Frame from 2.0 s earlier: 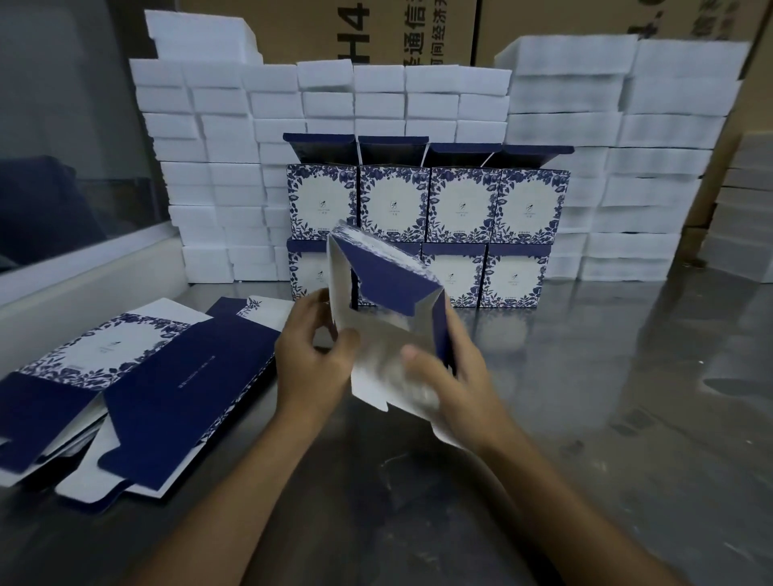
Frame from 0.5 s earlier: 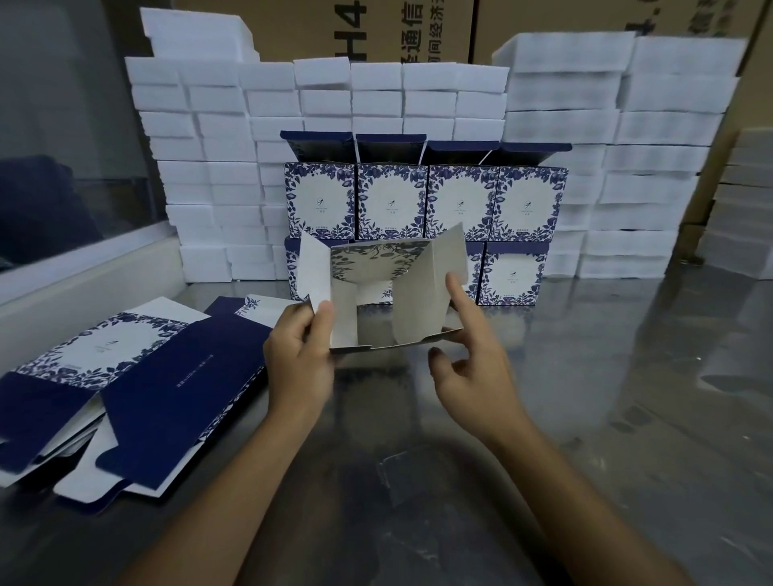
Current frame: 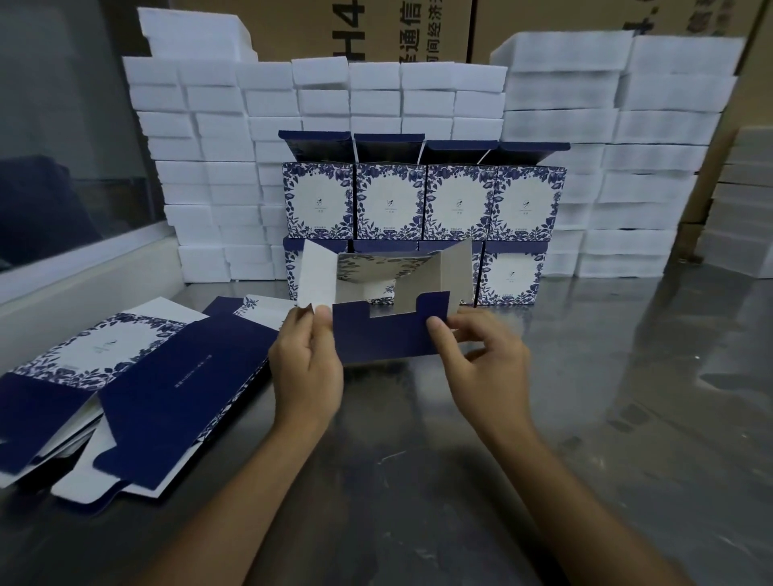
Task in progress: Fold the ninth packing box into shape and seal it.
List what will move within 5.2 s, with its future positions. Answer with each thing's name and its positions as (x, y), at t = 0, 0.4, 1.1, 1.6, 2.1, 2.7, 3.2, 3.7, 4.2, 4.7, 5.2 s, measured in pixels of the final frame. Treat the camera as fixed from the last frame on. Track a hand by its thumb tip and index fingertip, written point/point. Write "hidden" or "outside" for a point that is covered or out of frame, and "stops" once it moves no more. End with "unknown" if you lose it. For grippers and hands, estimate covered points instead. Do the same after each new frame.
navy and white floral packing box: (386, 304) (402, 312) (401, 299) (406, 302) (403, 305) (403, 309) (417, 324) (399, 328) (388, 332) stops
left hand: (318, 306)/(330, 341) (349, 314)/(346, 336) (368, 325)/(375, 350) (376, 341)/(386, 362) (378, 348)/(383, 385) (371, 345)/(363, 385) (374, 361)/(352, 379) (381, 327)/(349, 276) (371, 310)/(357, 315) (378, 313)/(362, 324) (374, 310)/(356, 322)
right hand: (435, 320)/(437, 326) (448, 320)/(447, 321) (422, 331)/(430, 351) (404, 353)/(406, 397) (423, 333)/(419, 378) (458, 318)/(452, 365) (465, 322)/(481, 334) (462, 306)/(445, 330) (421, 332)/(434, 317) (445, 325)/(449, 342) (431, 348)/(436, 356)

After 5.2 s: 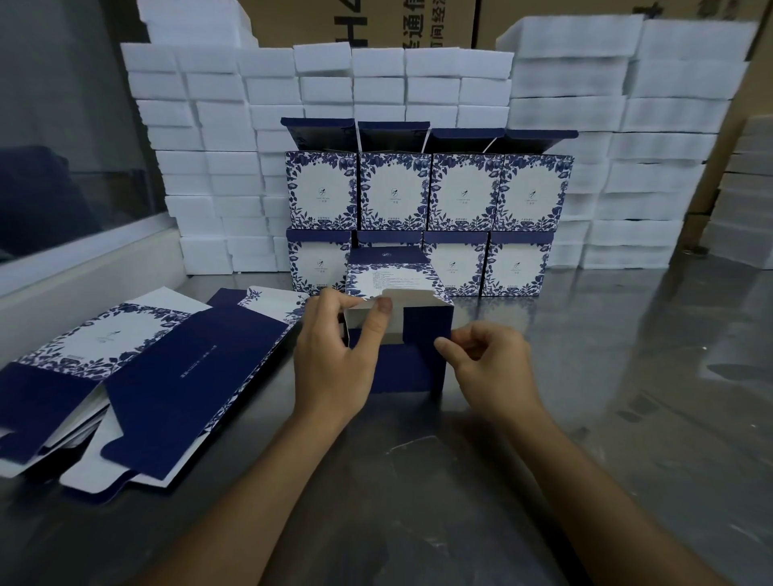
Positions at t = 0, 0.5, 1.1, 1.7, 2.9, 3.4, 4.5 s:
navy and white floral packing box: (397, 326) (394, 324) (418, 328) (415, 333) (418, 326) (415, 328) (407, 331)
left hand: (382, 299)/(363, 312) (379, 299)/(360, 311) (360, 303)/(384, 290) (364, 314)/(359, 337) (387, 374)/(362, 402) (366, 332)/(383, 293) (379, 314)/(383, 306)
right hand: (438, 339)/(442, 347) (434, 368)/(439, 355) (459, 301)/(456, 308) (462, 298)/(455, 313) (453, 321)/(456, 307) (466, 312)/(445, 310) (424, 313)/(423, 307)

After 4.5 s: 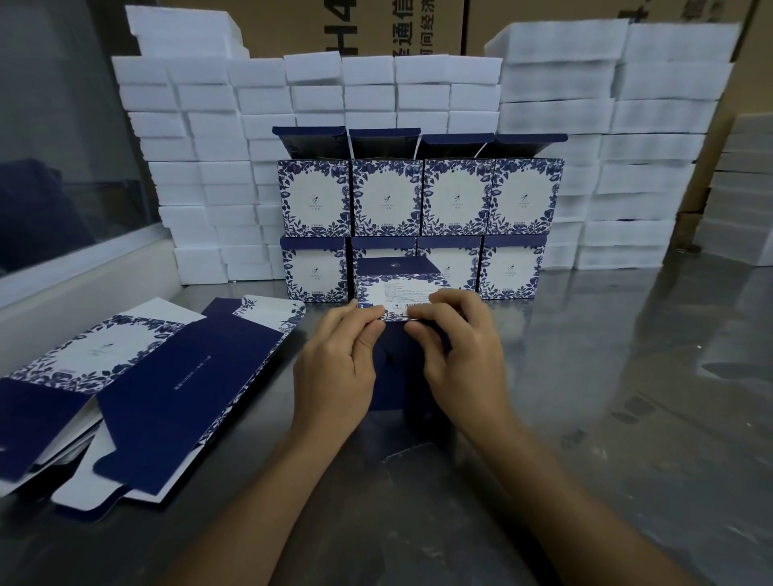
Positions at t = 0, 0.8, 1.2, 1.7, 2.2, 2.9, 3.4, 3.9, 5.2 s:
navy and white floral packing box: (401, 337) (399, 333) (398, 336) (399, 335) (401, 309) (400, 321) (410, 336) (408, 326) (393, 321)
left hand: (372, 321)/(377, 313) (377, 330)/(366, 301) (389, 366)/(343, 295) (379, 356)/(350, 294) (386, 342)/(358, 306) (396, 342)/(360, 316) (409, 361)/(363, 352) (416, 388)/(356, 285) (410, 383)/(341, 279)
right hand: (418, 319)/(417, 313) (440, 320)/(437, 297) (408, 361)/(445, 294) (406, 340)/(441, 294) (448, 331)/(451, 300) (452, 314)/(424, 312) (460, 298)/(425, 309) (465, 315)/(436, 341) (427, 336)/(428, 397)

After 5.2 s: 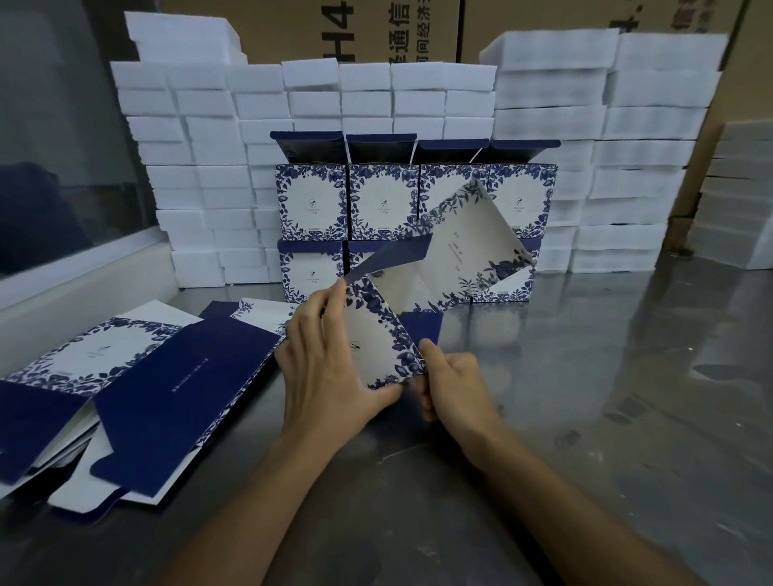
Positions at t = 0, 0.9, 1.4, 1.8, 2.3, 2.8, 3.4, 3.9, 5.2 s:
navy and white floral packing box: (389, 324) (401, 324) (403, 321) (396, 329) (387, 337) (391, 348) (378, 354) (388, 332) (411, 313)
left hand: (406, 385)/(338, 282) (352, 295)/(374, 306) (357, 329)/(355, 348) (338, 315)/(320, 340) (305, 309)/(294, 334) (312, 319)/(305, 326) (305, 295)/(313, 281) (318, 288)/(334, 302) (383, 337)/(404, 330)
right hand: (423, 338)/(423, 399) (451, 302)/(439, 289) (455, 301)/(446, 290) (463, 303)/(438, 301) (467, 296)/(433, 311) (465, 299)/(441, 328) (442, 315)/(447, 323) (447, 302)/(411, 309) (472, 305)/(466, 286)

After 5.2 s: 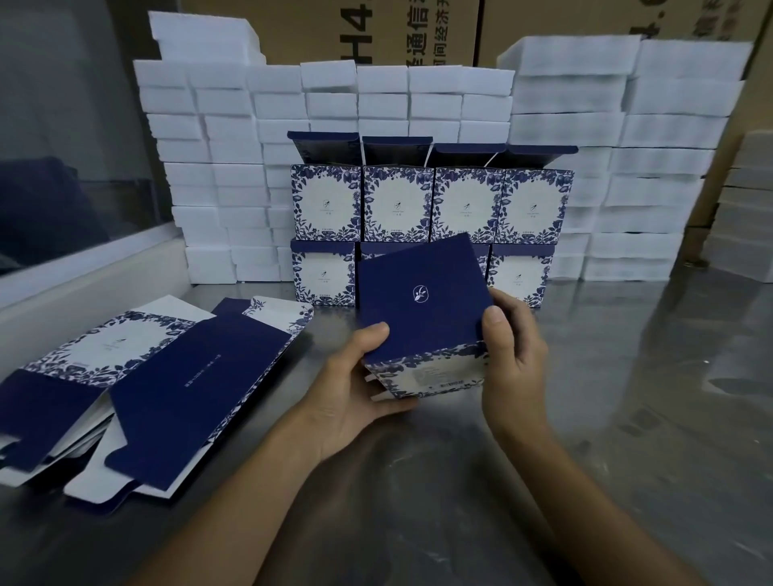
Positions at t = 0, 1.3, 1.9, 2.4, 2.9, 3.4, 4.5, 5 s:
navy and white floral packing box: (425, 317) (409, 303) (413, 303) (393, 308) (385, 314) (362, 312) (415, 352) (419, 353)
left hand: (398, 339)/(417, 333) (422, 345)/(378, 362) (414, 346)/(375, 361) (356, 308)/(378, 322) (323, 297)/(309, 307) (383, 307)/(321, 277) (388, 327)/(396, 305) (391, 329)/(393, 314)
right hand: (488, 311)/(481, 291) (454, 316)/(453, 373) (487, 315)/(452, 373) (455, 319)/(478, 300) (421, 347)/(454, 319) (398, 369)/(413, 345) (456, 316)/(442, 308) (421, 327)/(420, 316)

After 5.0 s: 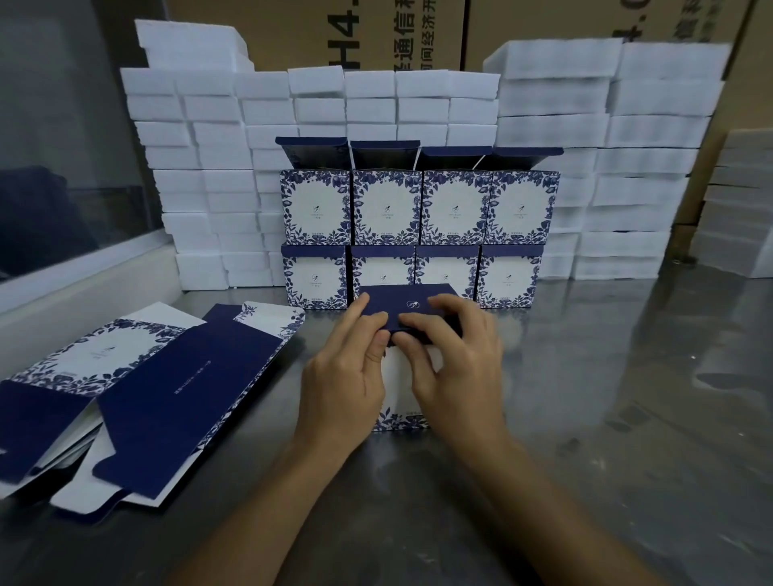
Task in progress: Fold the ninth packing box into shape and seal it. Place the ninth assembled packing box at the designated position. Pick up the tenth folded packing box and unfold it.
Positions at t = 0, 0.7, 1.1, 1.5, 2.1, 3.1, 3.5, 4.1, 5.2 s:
navy and white floral packing box: (407, 355) (407, 352) (405, 345) (412, 338) (460, 323) (504, 289) stops
flat navy and white floral packing box: (144, 384) (144, 384) (144, 384) (144, 384) (144, 384) (144, 384) (144, 384) (157, 391) (375, 306)
left hand: (379, 332)/(381, 316) (362, 318)/(373, 310) (379, 351)/(373, 334) (369, 367)/(372, 352) (393, 396)/(402, 368) (340, 365)/(332, 371) (336, 363)/(330, 371) (257, 357)/(220, 364) (401, 361)/(393, 327)
right hand: (409, 329)/(408, 318) (439, 325)/(439, 310) (432, 341)/(443, 318) (430, 356)/(463, 326) (420, 355)/(509, 300) (465, 309)/(557, 294) (476, 339)/(516, 326) (477, 351)/(477, 363) (443, 324)/(418, 327)

